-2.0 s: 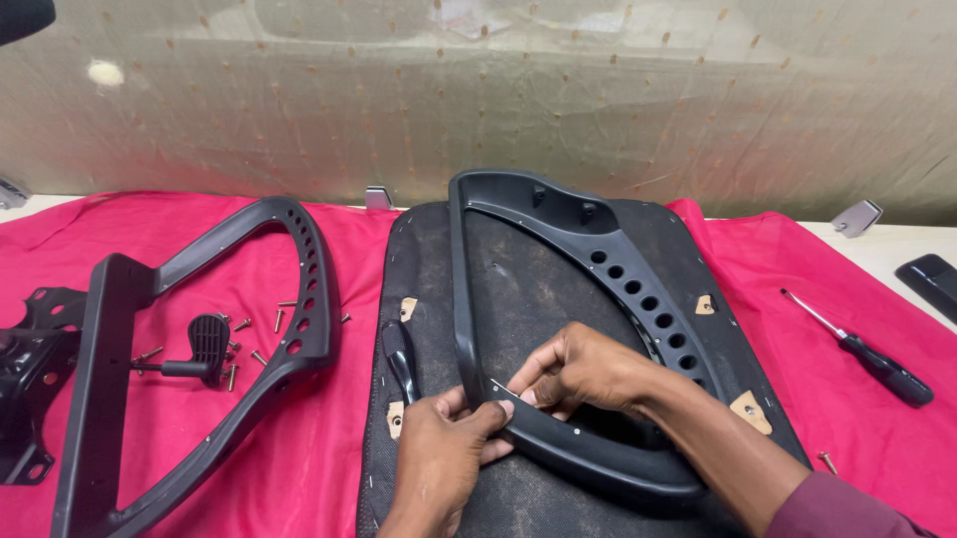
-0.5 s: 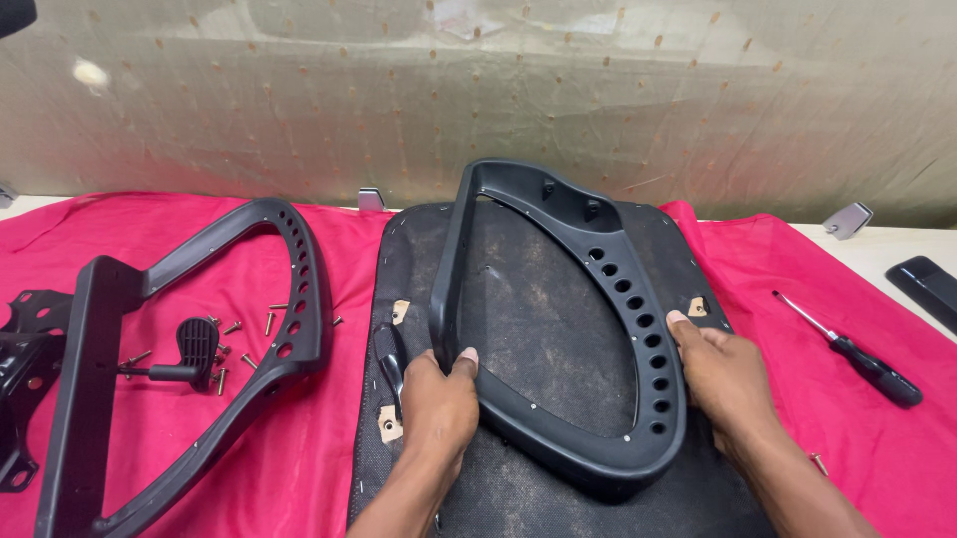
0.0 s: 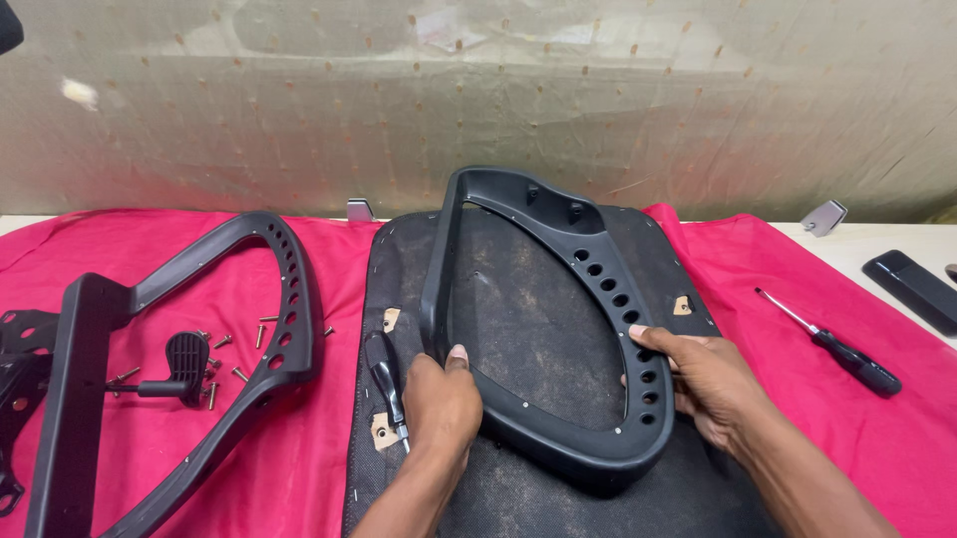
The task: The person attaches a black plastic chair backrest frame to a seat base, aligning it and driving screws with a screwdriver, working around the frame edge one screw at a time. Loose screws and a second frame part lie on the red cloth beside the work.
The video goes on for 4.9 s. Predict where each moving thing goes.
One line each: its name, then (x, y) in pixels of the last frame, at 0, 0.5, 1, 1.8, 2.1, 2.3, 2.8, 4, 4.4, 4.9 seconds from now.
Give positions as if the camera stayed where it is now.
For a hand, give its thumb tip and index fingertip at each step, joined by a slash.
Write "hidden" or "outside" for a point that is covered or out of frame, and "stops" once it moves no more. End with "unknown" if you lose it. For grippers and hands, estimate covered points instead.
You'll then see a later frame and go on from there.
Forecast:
black plastic loop frame with holes: (613, 291) (620, 289) (636, 274) (665, 264) (662, 268) (644, 271) (620, 288) (610, 295) stops
left hand: (455, 348)/(449, 375) (455, 343)/(449, 369) (458, 340)/(460, 365) (490, 353)/(488, 353) (494, 364)/(485, 352) (490, 372)/(481, 368) (479, 376)/(480, 384) (474, 372)/(473, 384) (472, 380)/(466, 385) (474, 380)/(463, 377)
right hand: (637, 332)/(633, 353) (642, 349)/(629, 350) (652, 359)/(636, 343) (675, 364)/(659, 335) (674, 366)/(657, 337) (664, 361)/(651, 347) (651, 358)/(639, 361) (581, 422)/(566, 429) (559, 414)/(557, 421) (494, 390)/(497, 416)

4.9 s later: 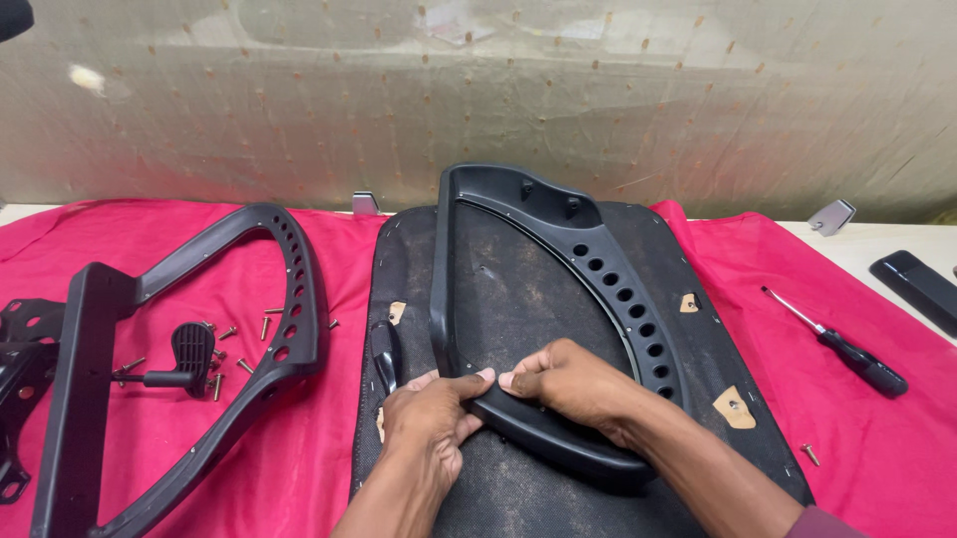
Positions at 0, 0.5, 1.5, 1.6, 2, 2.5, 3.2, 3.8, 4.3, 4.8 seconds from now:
black plastic loop frame with holes: (618, 287) (621, 287) (625, 290) (629, 293) (652, 294) (670, 314) (681, 314) (666, 315) (652, 297) (647, 299)
left hand: (485, 372)/(473, 369) (480, 377)/(467, 376) (476, 363)/(462, 384) (479, 363)/(476, 385) (486, 354)/(485, 364) (489, 346)/(498, 354) (488, 348)/(495, 355) (486, 347)/(489, 365) (485, 346)/(472, 372) (484, 342)/(456, 360)
right hand: (505, 382)/(508, 407) (483, 366)/(484, 378) (487, 389)/(485, 392) (487, 391)/(487, 392) (489, 381)/(487, 381) (507, 363)/(489, 366) (537, 405)/(521, 403) (515, 415)/(520, 428) (515, 410)/(524, 434) (509, 411)/(539, 439)

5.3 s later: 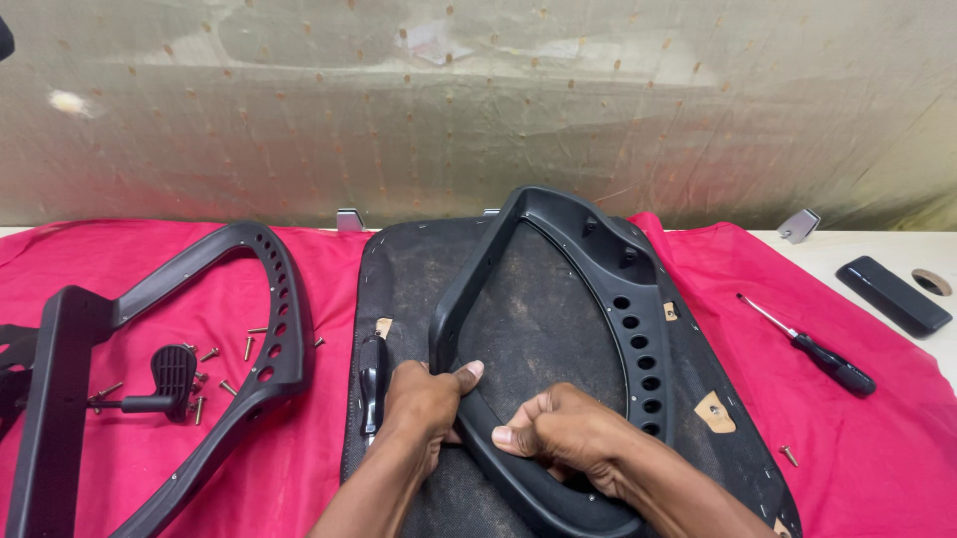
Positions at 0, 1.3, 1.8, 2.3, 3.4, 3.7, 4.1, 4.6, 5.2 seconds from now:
black plastic loop frame with holes: (627, 312) (629, 315) (632, 309) (623, 312) (618, 321) (622, 315) (621, 314) (634, 332) (620, 317)
screwdriver with thick black ribbed handle: (371, 403) (371, 403) (371, 403) (371, 403) (361, 420) (353, 356) (448, 284) (512, 280) (482, 280)
left hand: (476, 362)/(448, 380) (466, 389)/(441, 379) (469, 389)/(465, 380) (461, 380)/(465, 379) (415, 366)/(443, 357) (417, 360)/(436, 352) (455, 375)/(459, 381) (452, 374)/(447, 374) (456, 380)/(458, 376)
right hand: (493, 433)/(514, 448) (470, 361)/(464, 370) (469, 360)/(463, 368) (480, 342)/(472, 344) (353, 406)/(378, 354) (340, 362)/(371, 290) (447, 278)/(508, 174) (508, 277)/(567, 189) (474, 283)/(520, 191)

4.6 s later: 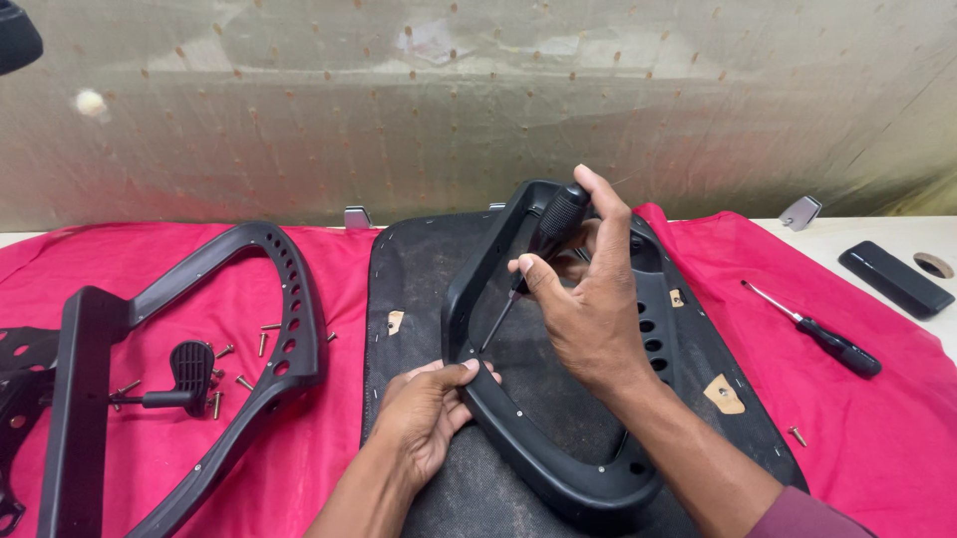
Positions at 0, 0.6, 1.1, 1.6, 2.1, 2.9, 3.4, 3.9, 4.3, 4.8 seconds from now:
black plastic loop frame with holes: (648, 315) (633, 301) (633, 300) (636, 302) (638, 302) (636, 302) (635, 300) (643, 296) (640, 298) (636, 301)
screwdriver with thick black ribbed handle: (529, 266) (500, 266) (477, 267) (483, 270) (488, 270) (484, 273) (485, 269) (496, 267) (497, 269) (485, 279)
left hand: (469, 362)/(463, 363) (473, 368)/(474, 364) (481, 368)/(480, 368) stops
right hand: (526, 262)/(582, 173) (492, 270)/(537, 177) (450, 278)/(468, 180) (470, 266)/(467, 180) (466, 267)/(471, 175) (458, 266)/(471, 177) (471, 273)/(473, 178) (492, 266)/(496, 171) (493, 268)/(492, 174) (461, 285)/(463, 190)

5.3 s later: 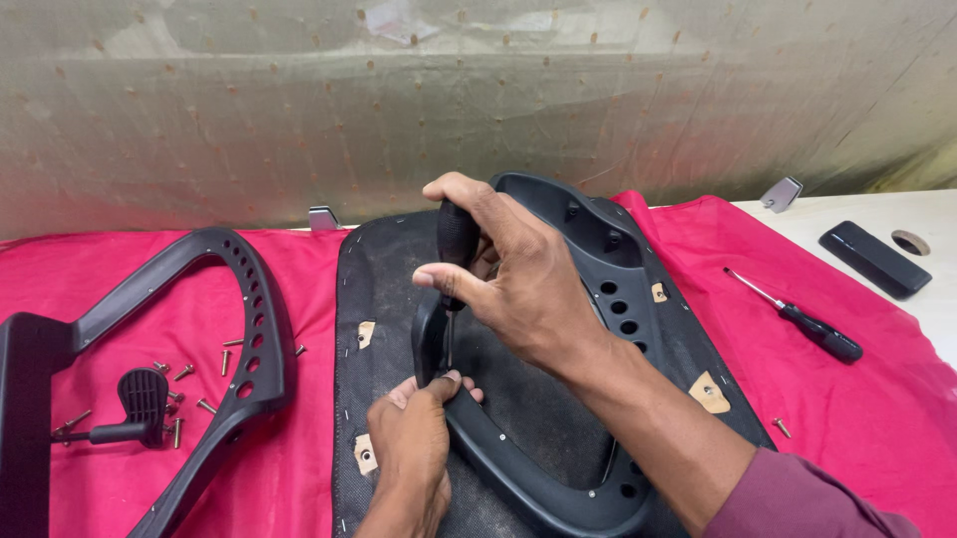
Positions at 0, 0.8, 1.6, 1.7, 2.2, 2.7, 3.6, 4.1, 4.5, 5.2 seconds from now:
screwdriver with thick black ribbed handle: (453, 284) (400, 290) (358, 333) (372, 332) (384, 328) (404, 313) (406, 313) (414, 313) (446, 307) (392, 320)
left hand: (454, 376)/(462, 377) (456, 378)/(454, 377) (451, 379)/(451, 381) (449, 378)/(449, 381) (456, 395)/(455, 383) (457, 388)/(453, 385) (443, 384)/(449, 382) (442, 373)/(445, 384) (452, 377)/(447, 384) (445, 382)/(437, 383)
right hand: (421, 275)/(431, 188) (406, 253)/(393, 172) (421, 259)/(409, 195) (405, 259)/(411, 206) (409, 264)/(419, 208) (420, 256)/(419, 208) (447, 250)/(416, 170) (419, 246)/(428, 181) (431, 252)/(428, 193) (437, 248)/(424, 187)

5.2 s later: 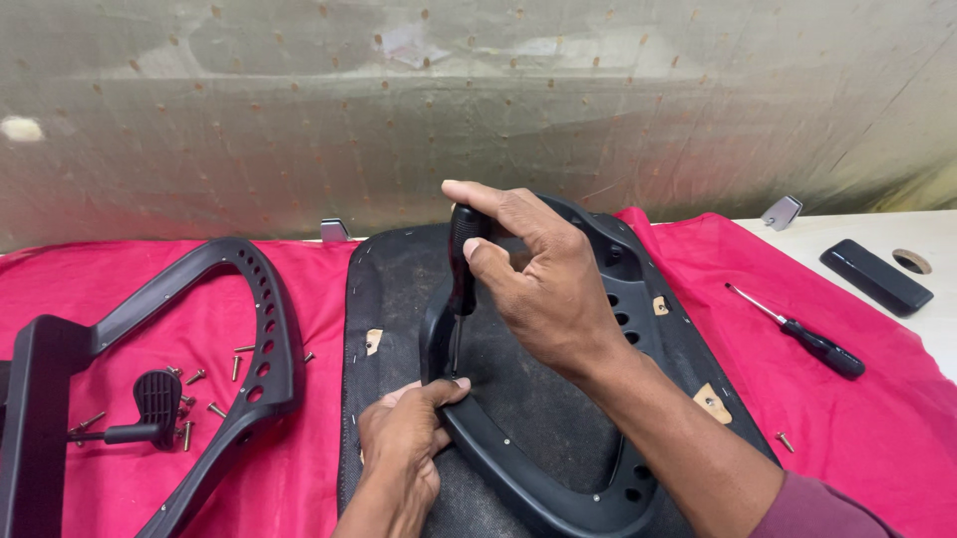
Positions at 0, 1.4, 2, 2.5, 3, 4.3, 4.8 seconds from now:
black plastic loop frame with holes: (622, 309) (653, 305) (641, 318) (645, 323) stops
screwdriver with thick black ribbed handle: (462, 290) (545, 303) (538, 317) stops
left hand: (460, 385)/(452, 386) (460, 378)/(460, 380) (460, 372)/(458, 381) (462, 370)/(464, 376) stops
right hand: (461, 251)/(450, 193) (538, 253)/(553, 212) (496, 357)/(503, 377) (493, 390)/(475, 401) (496, 390)/(474, 396) stops

